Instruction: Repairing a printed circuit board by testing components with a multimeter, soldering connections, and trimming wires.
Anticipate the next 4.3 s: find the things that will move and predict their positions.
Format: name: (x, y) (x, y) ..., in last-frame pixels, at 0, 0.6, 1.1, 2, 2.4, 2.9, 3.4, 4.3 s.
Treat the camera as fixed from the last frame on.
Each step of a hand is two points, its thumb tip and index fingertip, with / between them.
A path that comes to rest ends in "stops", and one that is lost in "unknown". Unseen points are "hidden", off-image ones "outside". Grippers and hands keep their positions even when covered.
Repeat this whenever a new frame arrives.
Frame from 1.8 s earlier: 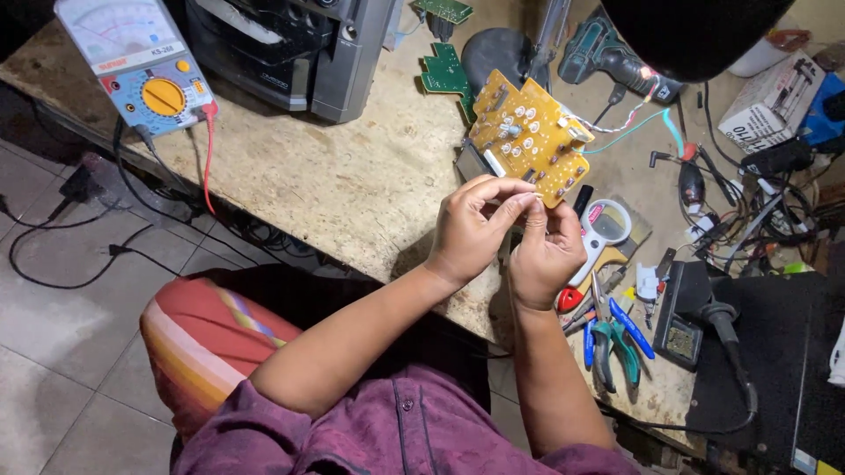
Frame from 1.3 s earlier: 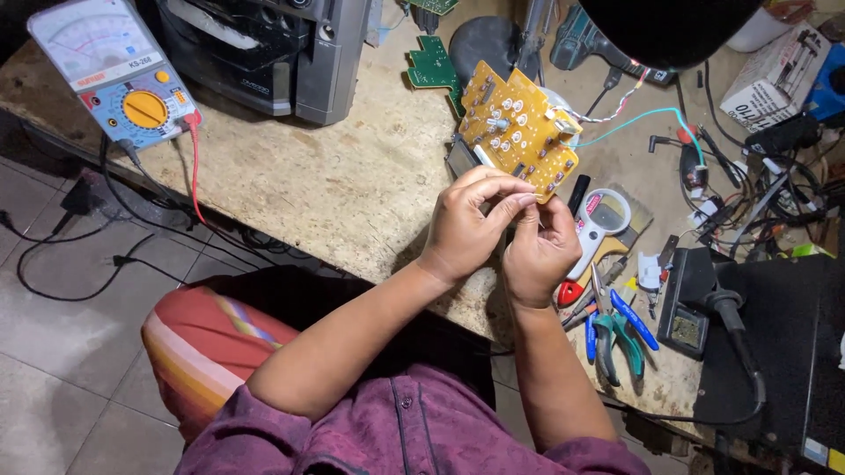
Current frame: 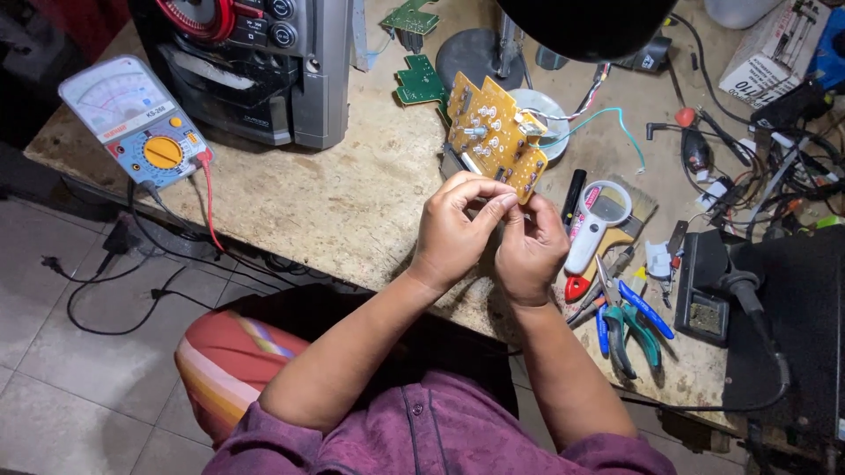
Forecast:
green and yellow circuit board with ribbon cable: (494, 135) (494, 133) (492, 134) (480, 135) (411, 178) (388, 207) stops
left hand: (508, 195)/(511, 188) (511, 196)/(516, 191) (511, 196)/(514, 190) (505, 207)/(499, 201) (453, 238)/(447, 243) (392, 269)/(394, 280) (391, 276)/(377, 266) (387, 282)/(383, 272)
right hand: (514, 196)/(515, 196) (513, 195)/(512, 199) (513, 194)/(512, 201) (497, 205)/(499, 199) (446, 235)/(442, 225) (405, 261)/(403, 261) (401, 269)/(398, 272) (398, 283)/(394, 286)

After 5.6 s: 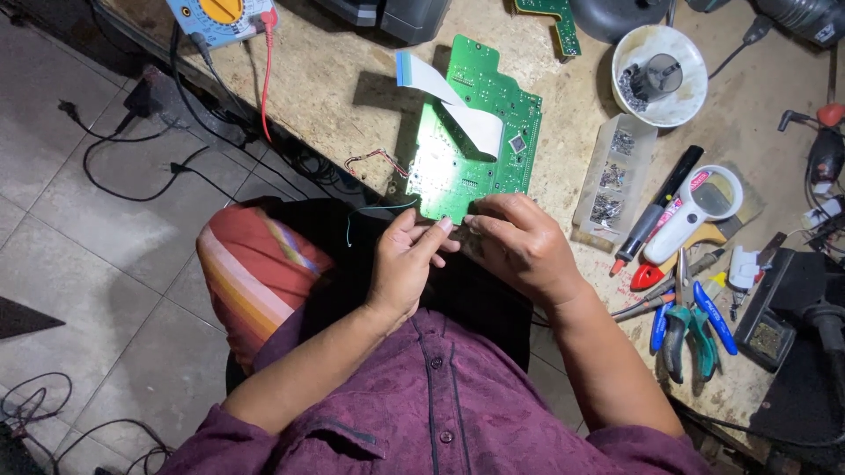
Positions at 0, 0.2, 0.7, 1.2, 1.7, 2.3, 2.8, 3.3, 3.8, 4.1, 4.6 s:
thin solder wire: hidden hidden hidden hidden hidden (407, 281) (436, 299) (442, 302) (433, 246) (436, 227) (441, 223)
left hand: (448, 222)/(445, 210) (448, 218)/(443, 205) (439, 210)/(436, 202) (388, 244)/(390, 244) (383, 256)/(382, 260) (382, 255)/(398, 252) (442, 311)/(451, 289) (428, 299)/(423, 304) (419, 240)/(422, 248) (420, 221)/(424, 229) (424, 221)/(424, 231)
right hand: (484, 225)/(468, 224) (494, 222)/(478, 217) (551, 216)/(531, 210) (659, 291)/(674, 274) (601, 305)/(598, 293) (428, 308)/(424, 299) (451, 310)/(449, 303) (465, 335)/(468, 307) (711, 330)/(727, 321) (809, 361)/(829, 369) (844, 425)/(844, 407)

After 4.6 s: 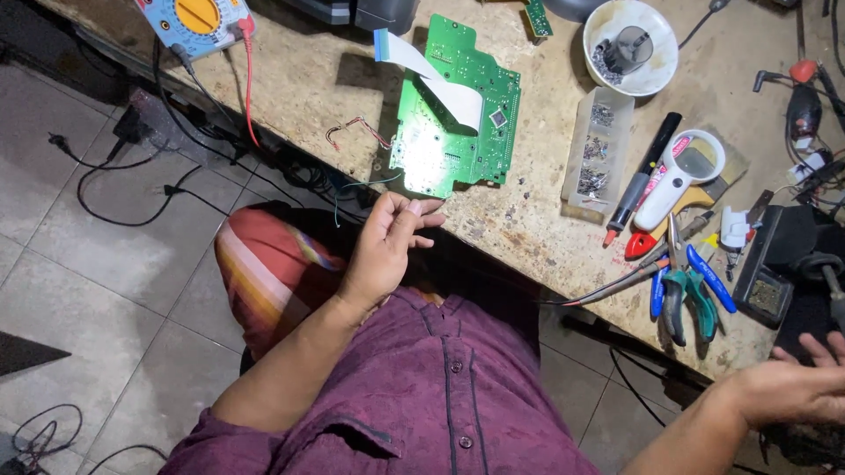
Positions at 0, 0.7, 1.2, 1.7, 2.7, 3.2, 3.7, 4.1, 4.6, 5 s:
soldering iron: (830, 277) (607, 218) (546, 214) (542, 213) (544, 215) (539, 215) (539, 217) (544, 217) (543, 217) (564, 161)
right hand: outside/(844, 354) (643, 232)/(634, 221) (578, 211)/(561, 206) (569, 209)/(555, 203) (574, 214)/(558, 207) (548, 215)/(536, 206) (568, 214)/(555, 206) (573, 217)/(560, 206) (574, 216)/(560, 205) (596, 151)/(585, 142)

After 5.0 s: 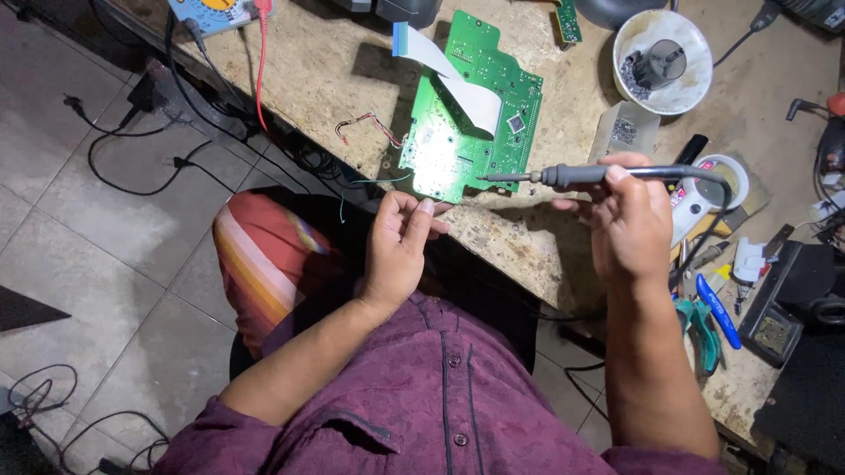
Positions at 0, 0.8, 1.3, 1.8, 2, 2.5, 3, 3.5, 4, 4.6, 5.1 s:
soldering iron: (578, 174) (544, 140) (541, 140) (544, 140) (546, 140) (546, 140) (559, 136) outside outside outside outside
blue-handled wire cutters: (709, 297) (709, 297) (709, 297) (709, 297) (709, 297) (709, 297) (709, 297) (709, 297) (709, 297) (709, 297) (725, 273)
thin solder wire: (441, 202) (445, 201) (446, 201) (447, 201) (445, 199) (448, 201) (442, 197) (441, 210) (445, 219) (458, 226) (459, 246)
left hand: (429, 202)/(424, 215) (432, 201)/(426, 215) (434, 204)/(426, 215) (435, 202)/(429, 214) (432, 200)/(429, 214) (437, 203)/(429, 215) (429, 199)/(428, 213) (427, 211)/(424, 222) (429, 225)/(423, 231) (449, 226)/(442, 235) (447, 246)/(440, 253)
right hand: (613, 169)/(603, 158) (562, 124)/(555, 117) (558, 125)/(549, 119) (560, 126)/(556, 118) (562, 126)/(557, 119) (565, 127)/(558, 122) (586, 125)/(579, 118) outside outside (752, 332)/(798, 331) (752, 293)/(752, 297)

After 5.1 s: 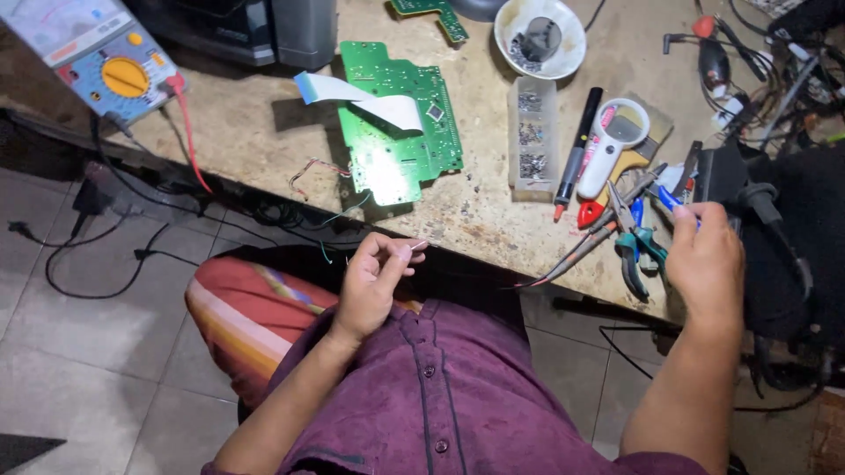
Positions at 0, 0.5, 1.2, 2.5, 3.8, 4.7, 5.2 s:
blue-handled wire cutters: (655, 201) (684, 170) (771, 142) (443, 208) (448, 211) (443, 209) (440, 208)
left hand: (406, 249)/(402, 257) (400, 261)/(392, 272) (395, 266)/(385, 271) (419, 205)/(412, 199) (387, 222)/(381, 225) (403, 204)/(401, 199) (413, 190)/(412, 179)
right hand: (683, 210)/(687, 215) (722, 181)/(722, 171) (810, 174)/(770, 172) (450, 220)/(445, 190) (450, 224)/(450, 199) (444, 221)/(445, 196) (443, 221)/(444, 194)

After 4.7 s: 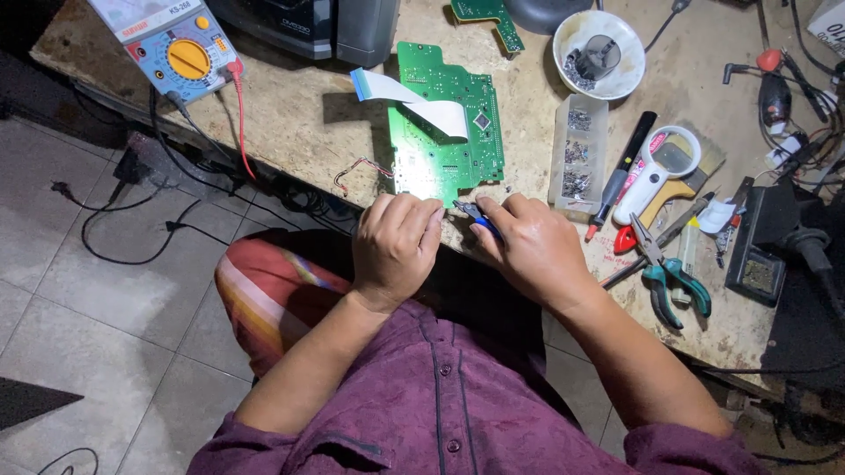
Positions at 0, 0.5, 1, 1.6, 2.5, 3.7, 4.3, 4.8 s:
blue-handled wire cutters: (478, 216) (475, 215) (477, 217) (517, 218) (678, 232) (672, 226) stops
clear plastic parts box: (578, 153) (578, 153) (578, 153) (578, 153) (578, 153) (578, 153) (584, 149) (685, 124)
left hand: (442, 208)/(441, 203) (453, 195)/(453, 184) (465, 204)/(452, 200) (447, 217)/(439, 219) (286, 232)/(282, 224) unknown
right hand: (478, 229)/(482, 203) (477, 229)/(481, 201) (478, 229)/(480, 203) (512, 228)/(514, 197) (671, 223)/(696, 206) (517, 196)/(521, 199) (565, 186)/(613, 162) (679, 161)/(732, 142)

